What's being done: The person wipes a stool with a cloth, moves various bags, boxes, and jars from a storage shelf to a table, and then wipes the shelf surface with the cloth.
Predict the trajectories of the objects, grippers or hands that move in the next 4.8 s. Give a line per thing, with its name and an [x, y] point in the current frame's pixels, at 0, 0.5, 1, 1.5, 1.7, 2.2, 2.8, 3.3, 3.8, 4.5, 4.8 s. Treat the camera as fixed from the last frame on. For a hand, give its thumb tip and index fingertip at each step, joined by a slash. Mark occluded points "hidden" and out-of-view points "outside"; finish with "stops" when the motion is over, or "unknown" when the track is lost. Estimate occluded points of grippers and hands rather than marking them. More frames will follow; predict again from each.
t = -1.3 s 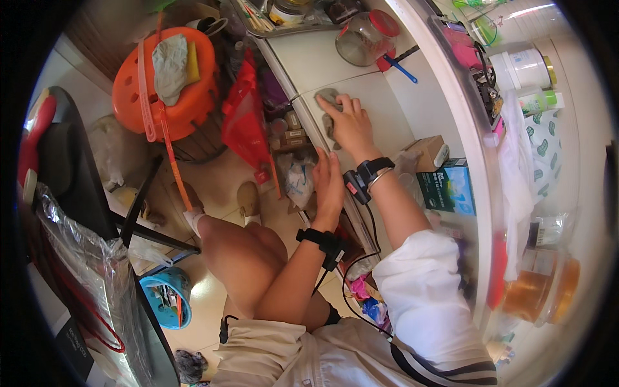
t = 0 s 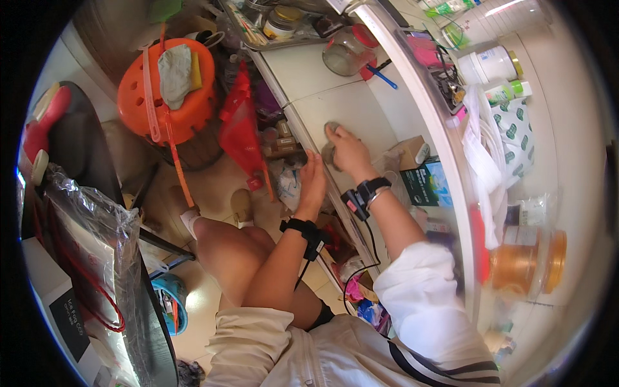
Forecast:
gray cleaning cloth: [331, 146] [330, 136] [333, 152] [347, 135] [340, 152] [344, 135] [330, 144] [368, 134] [343, 142] [375, 133] [343, 107]
left hand: [318, 152]/[309, 153] [318, 156]/[308, 153] [320, 154]/[307, 150] [326, 153]/[312, 152] [322, 152]/[310, 153] [321, 151]/[311, 153] [317, 150]/[309, 153] [321, 153]/[308, 152] [320, 151]/[307, 153] [327, 159]/[308, 156] [330, 160]/[309, 155]
right hand: [340, 150]/[329, 127] [335, 137]/[329, 117] [336, 168]/[327, 144] [353, 136]/[351, 118] [344, 158]/[343, 135] [352, 133]/[345, 116] [339, 159]/[322, 139] [371, 133]/[372, 117] [342, 154]/[346, 132] [379, 128]/[384, 120] [346, 120]/[341, 101]

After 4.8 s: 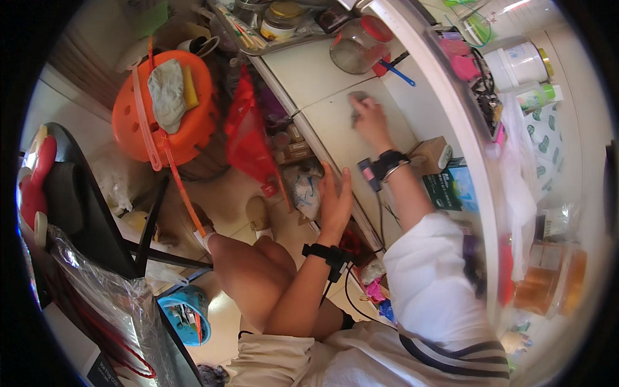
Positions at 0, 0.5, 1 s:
gray cleaning cloth: [357, 106] [364, 131] [366, 138]
right hand: [362, 120]/[354, 99] [371, 126]/[361, 107] [374, 153]/[371, 133]

